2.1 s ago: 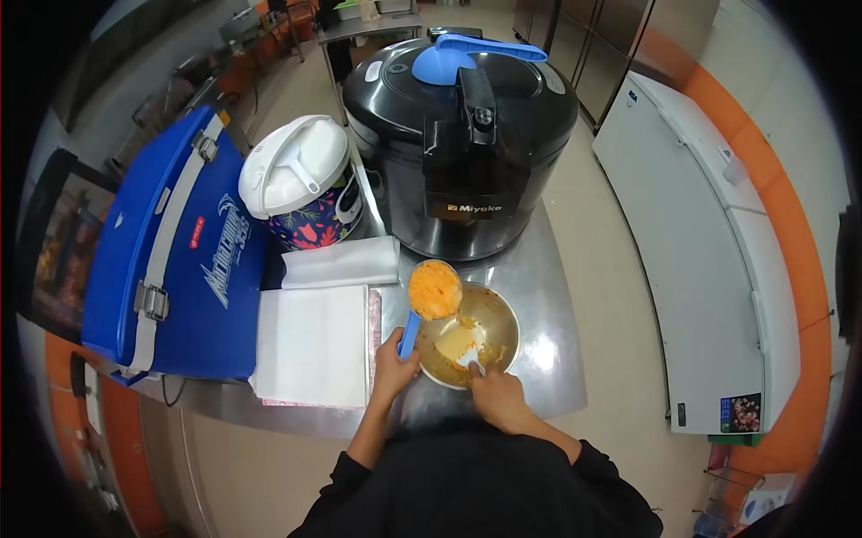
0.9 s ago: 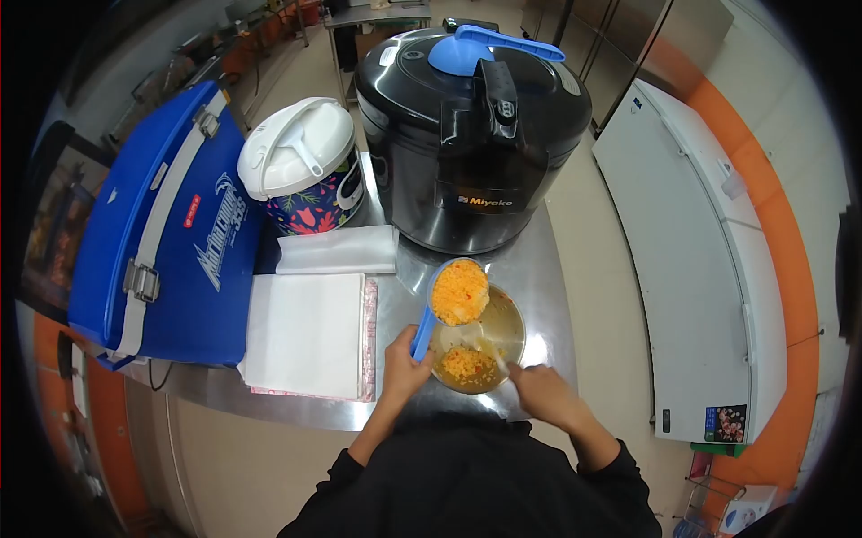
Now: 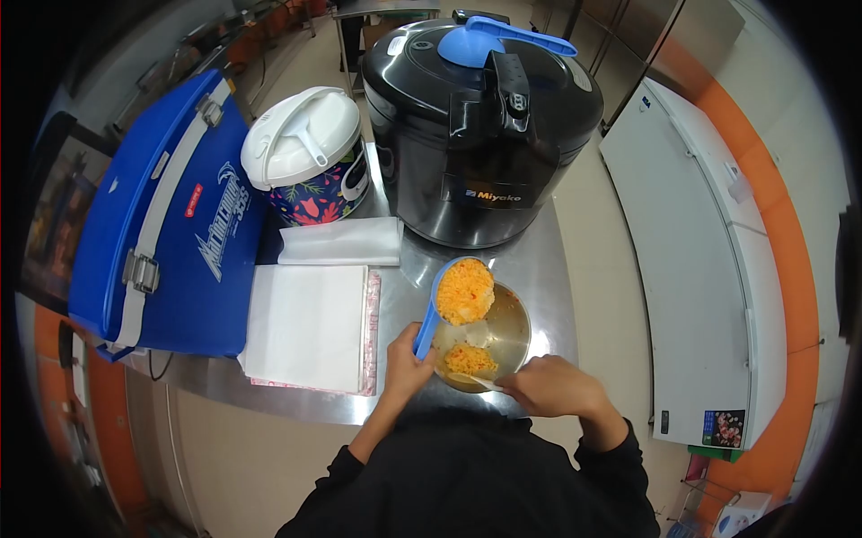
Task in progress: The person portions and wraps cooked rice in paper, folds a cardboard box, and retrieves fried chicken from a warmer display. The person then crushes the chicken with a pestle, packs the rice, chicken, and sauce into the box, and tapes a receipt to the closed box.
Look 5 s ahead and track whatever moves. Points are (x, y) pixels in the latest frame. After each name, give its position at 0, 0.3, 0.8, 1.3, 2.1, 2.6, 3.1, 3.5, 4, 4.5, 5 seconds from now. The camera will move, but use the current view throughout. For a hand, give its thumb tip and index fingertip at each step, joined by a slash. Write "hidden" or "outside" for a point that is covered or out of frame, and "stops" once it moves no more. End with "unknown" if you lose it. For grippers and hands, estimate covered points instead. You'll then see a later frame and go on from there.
blue plastic rice scoop: (457, 299) (460, 300) (484, 303) (493, 301) (447, 288) (456, 313) (451, 331) (467, 332) (476, 335) (460, 325) (459, 318)
white rice paddle: (474, 381) (518, 341) (506, 360) (489, 344) (500, 332) (531, 305) (479, 326) (515, 320) (495, 306) (484, 326) (490, 320)
portion of orange rice: (465, 291) (470, 294) (495, 298) (502, 296) (452, 281) (464, 306) (455, 317) (472, 323) (485, 330) (465, 313) (460, 308)
stainless steel bowl: (480, 338) (480, 338) (491, 349) (494, 351) (469, 330) stops
left hand: (428, 346)/(427, 330) (430, 346)/(429, 331) (448, 352)/(449, 336) (456, 352)/(457, 337) (424, 344)/(425, 333) (428, 358)/(417, 349) (447, 369)/(444, 374) (449, 371)/(447, 378) (455, 375)/(451, 380) (448, 367)/(450, 369) (452, 364)/(451, 369)
right hand: (518, 390)/(513, 390) (545, 342)/(547, 343) (539, 348)/(537, 345) (517, 344)/(515, 341) (531, 341)/(528, 337) (573, 312)/(572, 309) (505, 382)/(503, 356) (548, 374)/(549, 349) (553, 338)/(541, 317) (528, 369)/(523, 340) (517, 375)/(517, 348)

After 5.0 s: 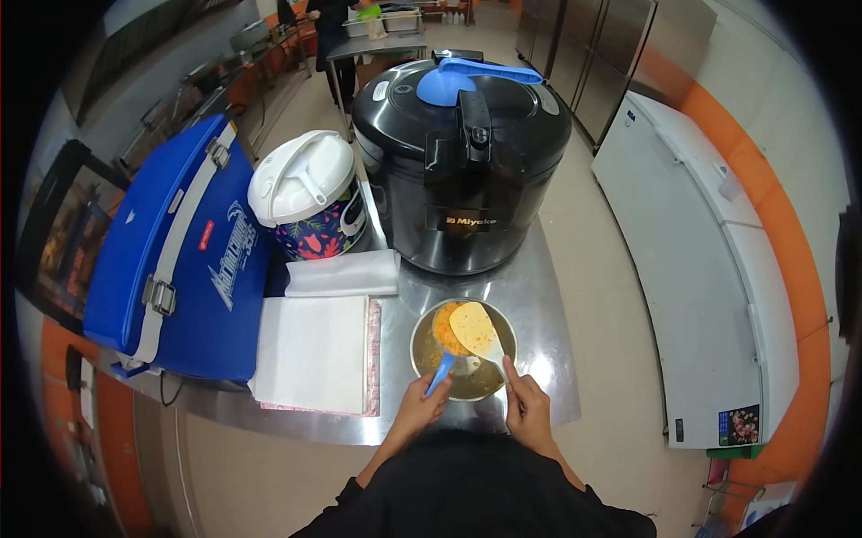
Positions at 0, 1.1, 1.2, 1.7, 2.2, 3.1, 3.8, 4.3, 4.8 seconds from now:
blue plastic rice scoop: (453, 336) (463, 350) (466, 350) (459, 352) (461, 347) (453, 351) (466, 363) (459, 361) (455, 367)
white rice paddle: (480, 335) (481, 318) (478, 318) (476, 331) (494, 330) (487, 361) (510, 339) stops
portion of orange rice: (453, 327) (468, 341) (471, 342) (461, 342) (461, 337) (453, 344) (470, 354) (465, 354) (461, 359)
white wrapping paper sheet: (342, 274) (342, 274) (342, 274) (342, 274) (342, 274) (342, 274) (338, 276) (352, 280) (333, 292)
left hand: (448, 379)/(448, 384) (452, 388)/(450, 397) (453, 389)/(450, 399) (453, 389)/(452, 397) (458, 390)/(460, 392) (437, 392)/(452, 405) (345, 281)/(348, 270) (353, 261)/(357, 259) (333, 327)/(332, 323)
right hand: (508, 384)/(506, 358) (529, 358)/(519, 337) (529, 351)/(518, 332) (523, 383)/(508, 363) (530, 389)/(530, 365) (520, 388)/(517, 372) (437, 397)/(429, 393) (428, 392)/(421, 387) (430, 400)/(423, 396)

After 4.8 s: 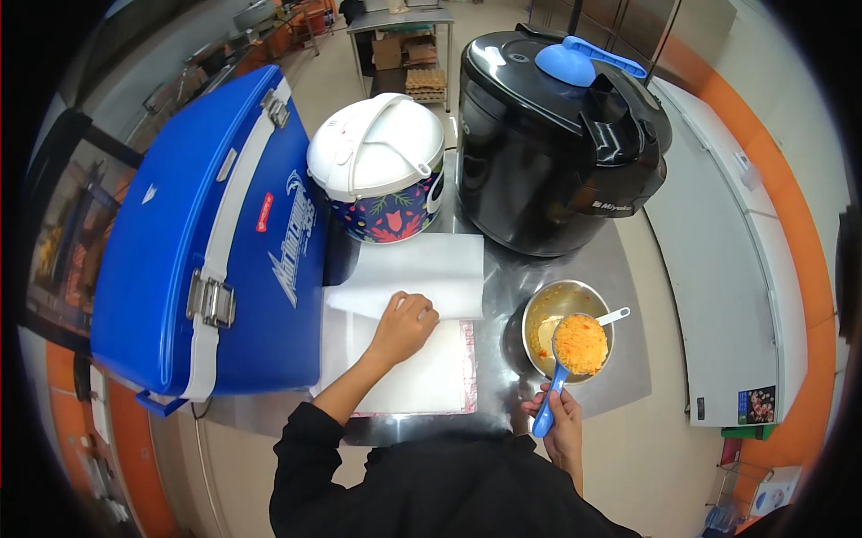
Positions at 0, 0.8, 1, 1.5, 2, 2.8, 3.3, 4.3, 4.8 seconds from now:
blue plastic rice scoop: (575, 352) (564, 353) (552, 353) (506, 353) (447, 344) (427, 335) (397, 345) (388, 340) (581, 344)
portion of orange rice: (580, 344) (565, 346) (551, 347) (501, 349) (436, 341) (412, 332) (389, 371) (384, 353) (384, 353)
white wrapping paper sheet: (408, 277) (403, 332) (405, 333) (399, 347) (383, 344) (385, 349) (385, 352) (393, 351) (397, 344)
left hand: (433, 318)/(431, 314) (362, 321)/(371, 310) (344, 331)/(342, 320) (362, 389)/(358, 387) (365, 396)/(356, 402) (396, 406)/(393, 400) (397, 406)/(393, 399) (382, 410)/(385, 398) (385, 404)/(383, 401)
right hand: (553, 389)/(540, 385) (549, 394)/(538, 388) (543, 395)/(531, 389) (512, 398)/(499, 387) (469, 376)/(451, 376) (452, 362)/(442, 363) (430, 379)/(409, 356) (428, 374)/(413, 350) (585, 384)/(590, 351)

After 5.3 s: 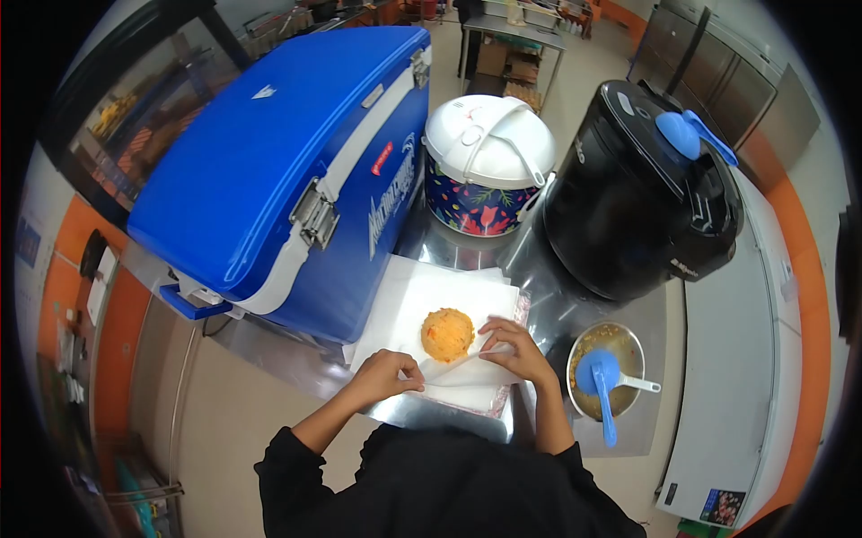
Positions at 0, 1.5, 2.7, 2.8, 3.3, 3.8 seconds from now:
portion of orange rice: (447, 335) (447, 335) (464, 323) (461, 328) (459, 338) (462, 337)
left hand: (421, 387)/(413, 379) (437, 334)/(431, 295) (442, 326)/(450, 319) (440, 332)/(451, 323) (447, 343)/(451, 324) (442, 342)/(434, 325)
right hand: (479, 357)/(483, 349) (488, 279)/(505, 263) (457, 359)/(442, 334) (456, 357)/(443, 334) (477, 324)/(474, 319) (494, 311)/(489, 303)

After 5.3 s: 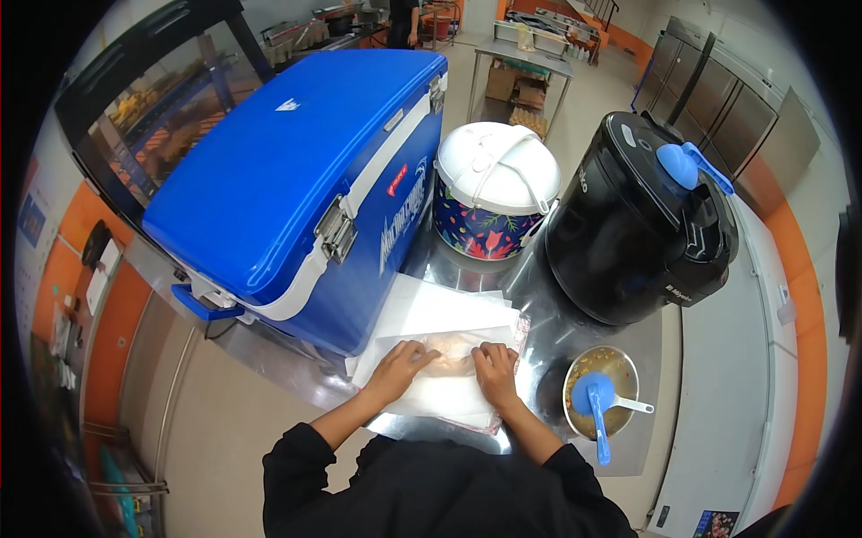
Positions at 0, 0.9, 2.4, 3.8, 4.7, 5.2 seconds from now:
portion of orange rice: (454, 354) (448, 353) (445, 355) (453, 346) (462, 350) (477, 386)
white wrapping paper sheet: (453, 354) (448, 354) (445, 355) (453, 346) (462, 351) (477, 387)
left hand: (413, 365)/(435, 354) (407, 374)/(412, 366) (411, 365)/(414, 358) (421, 344)/(425, 330) (440, 371)/(437, 350) (448, 406)/(437, 387)
right hand: (479, 360)/(473, 350) (485, 373)/(477, 357) (479, 360)/(474, 353) (477, 347)/(475, 339) (494, 352)/(486, 329) (510, 373)/(483, 369)

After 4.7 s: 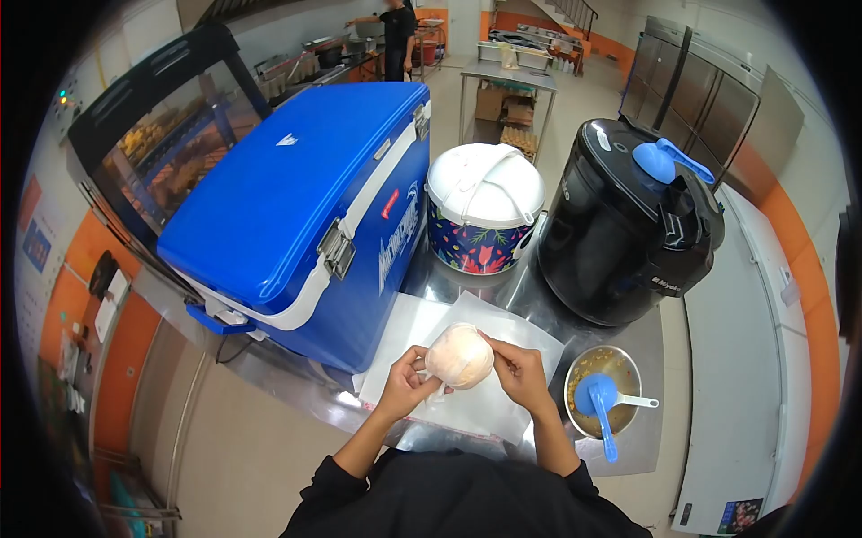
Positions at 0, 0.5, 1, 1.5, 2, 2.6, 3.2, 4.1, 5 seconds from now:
portion of orange rice: (459, 356) (477, 391) (504, 447) (476, 511) outside (197, 534) (117, 460) (138, 415) (103, 400)
white wrapping paper sheet: (459, 356) (477, 391) (504, 447) (476, 511) outside (197, 534) (117, 460) (138, 415) (103, 400)
left hand: (440, 377)/(436, 358) (450, 411)/(439, 394) (476, 451)/(494, 448) (449, 500)/(465, 493) outside/(319, 536) (179, 531)/(185, 525) (107, 459)/(114, 457) (131, 404)/(139, 405) (97, 394)/(104, 393)
right hand: (490, 356)/(480, 334) (507, 376)/(482, 374) (528, 424)/(503, 422) (479, 497)/(466, 493) (324, 530)/(322, 531) (181, 522)/(196, 528) (122, 435)/(126, 438) (197, 346)/(200, 350) (142, 371)/(144, 369)

